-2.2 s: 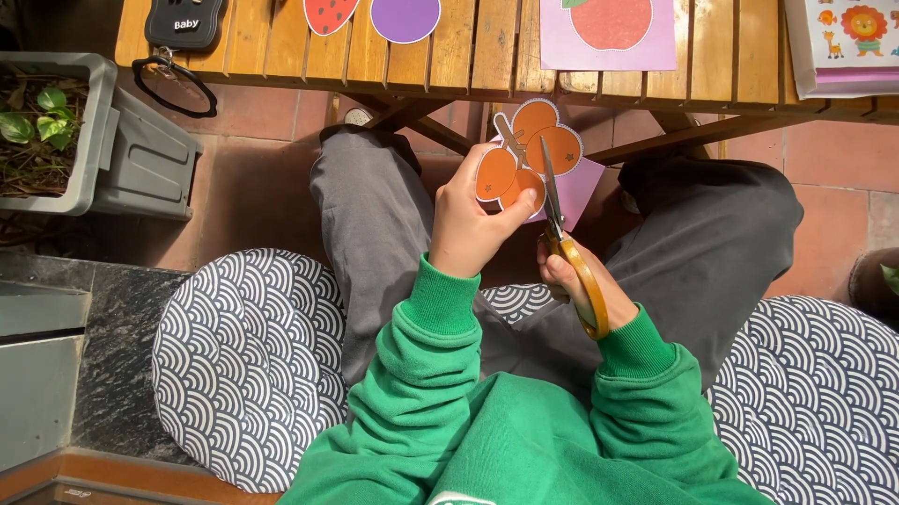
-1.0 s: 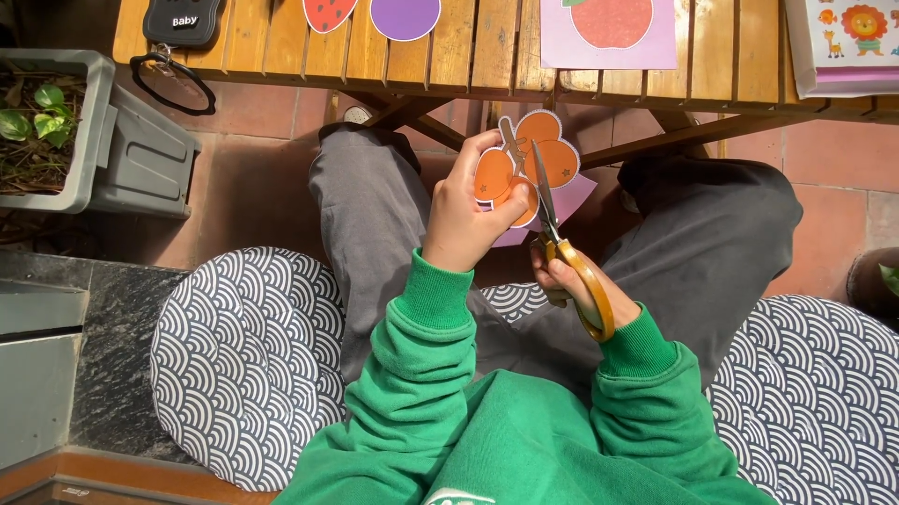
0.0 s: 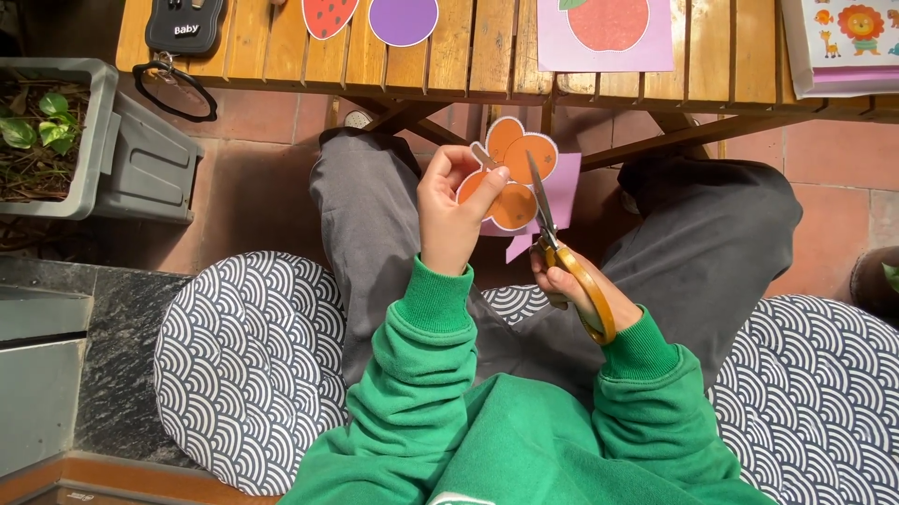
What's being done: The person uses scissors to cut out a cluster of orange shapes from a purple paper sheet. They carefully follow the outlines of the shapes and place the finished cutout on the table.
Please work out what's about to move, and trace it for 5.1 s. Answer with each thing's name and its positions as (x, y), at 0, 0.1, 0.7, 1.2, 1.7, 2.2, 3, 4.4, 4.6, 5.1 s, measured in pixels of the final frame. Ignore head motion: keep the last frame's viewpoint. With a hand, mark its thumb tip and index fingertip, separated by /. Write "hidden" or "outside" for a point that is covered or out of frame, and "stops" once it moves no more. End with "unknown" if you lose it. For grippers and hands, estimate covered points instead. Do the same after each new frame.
yellow-handled scissors: (552, 244) (557, 244) (584, 255) (582, 269) (584, 270) (583, 270) (581, 270) (566, 251) (568, 251) (560, 248)
orange fruit cluster cutout: (508, 174) (515, 174) (549, 212) (545, 219) (548, 220) (546, 222) (539, 223) (524, 217) (527, 218) (517, 218)
purple paper sheet offcut: (553, 199) (563, 196) (591, 167) (578, 164) (575, 159) (575, 161) (572, 166) (569, 172) stops
left hand: (504, 171)/(482, 160) (508, 170)/(480, 157) (542, 211)/(526, 151) (543, 201)/(519, 166) (544, 205)/(522, 175) (544, 207)/(521, 177) (539, 208)/(524, 173) (526, 194)/(515, 159) (528, 194)/(519, 161) (519, 186)/(511, 160)
right hand: (545, 266)/(534, 271) (551, 268)/(533, 274) (558, 273)/(539, 286) (547, 283)/(542, 296) (548, 277)/(527, 274) (543, 275)/(532, 272) (537, 268)/(561, 289) (537, 262)/(541, 267) stops

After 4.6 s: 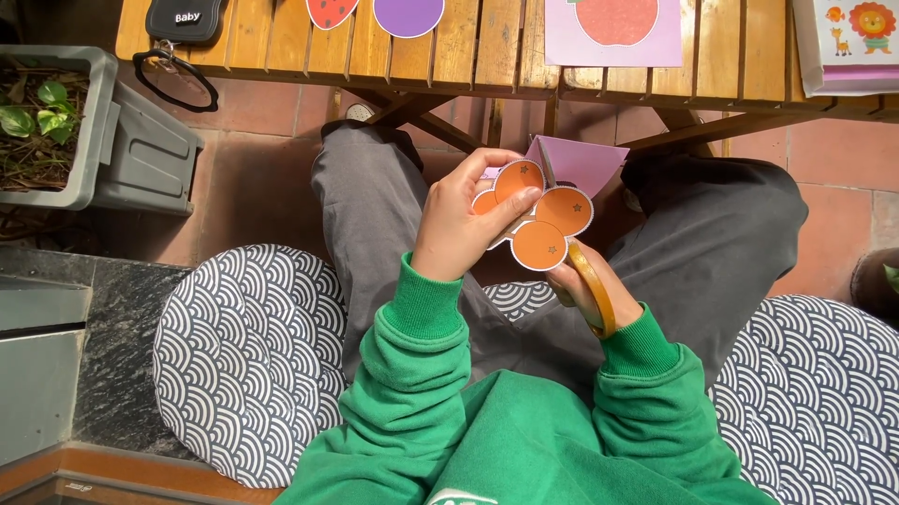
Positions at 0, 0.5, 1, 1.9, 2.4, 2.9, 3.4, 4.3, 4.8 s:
yellow-handled scissors: (572, 248) (564, 245) (557, 248) (560, 253) (567, 252) (562, 252) (568, 243) outside outside
orange fruit cluster cutout: (532, 215) (522, 214) (509, 219) (507, 230) (517, 228) (504, 235) (501, 227) outside outside
purple paper sheet offcut: (577, 168) (574, 174) (563, 180) (561, 192) (568, 186) (559, 201) (563, 200) outside outside
left hand: (534, 190)/(525, 156) (525, 182)/(517, 155) (510, 170)/(509, 163) (512, 180)/(513, 181) (518, 176)/(518, 178) (510, 187)/(510, 188) (512, 179)/(513, 181) outside outside
right hand: (546, 258)/(549, 264) (539, 258)/(545, 269) (534, 267)/(542, 274) (536, 261)/(546, 267) (540, 254)/(548, 269) (537, 258)/(548, 266) (551, 254)/(564, 265) outside outside

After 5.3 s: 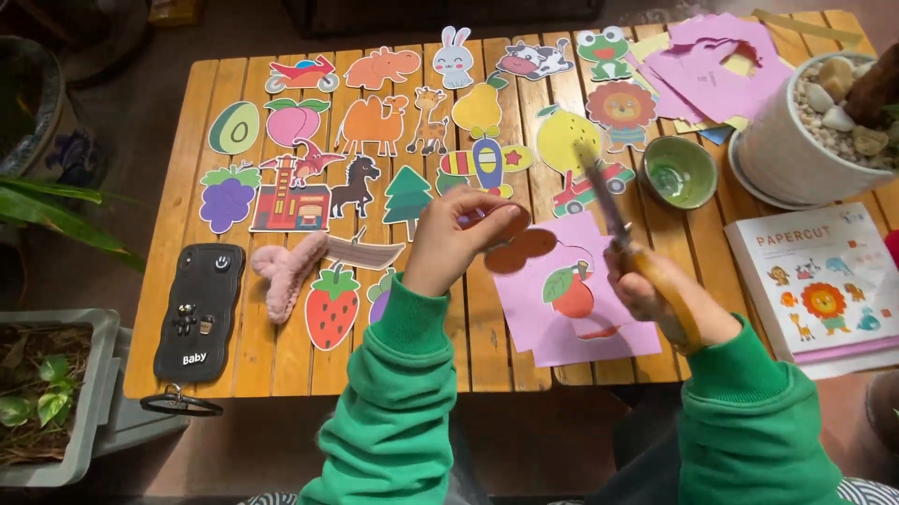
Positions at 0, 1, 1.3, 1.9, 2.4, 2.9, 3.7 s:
yellow-handled scissors: (625, 247) (655, 237) (651, 258) (669, 268) (694, 263) (708, 252) (702, 262)
orange fruit cluster cutout: (511, 238) (439, 280) (454, 309) (464, 290) stops
purple paper sheet offcut: (562, 285) (562, 285) (562, 285) (562, 285) (611, 321) (620, 342) (562, 127)
left hand: (511, 213)/(509, 205) (468, 313)/(435, 288) (498, 352)/(477, 332) (576, 399)/(554, 351) (578, 397)/(597, 391) (589, 398)/(596, 400) (631, 90)/(626, 91)
right hand: (614, 271)/(610, 281) (624, 263)/(627, 270) (621, 282)/(635, 282) (637, 297)/(655, 294) (660, 290)/(678, 288) (666, 277)/(682, 275) (674, 290)/(699, 291)

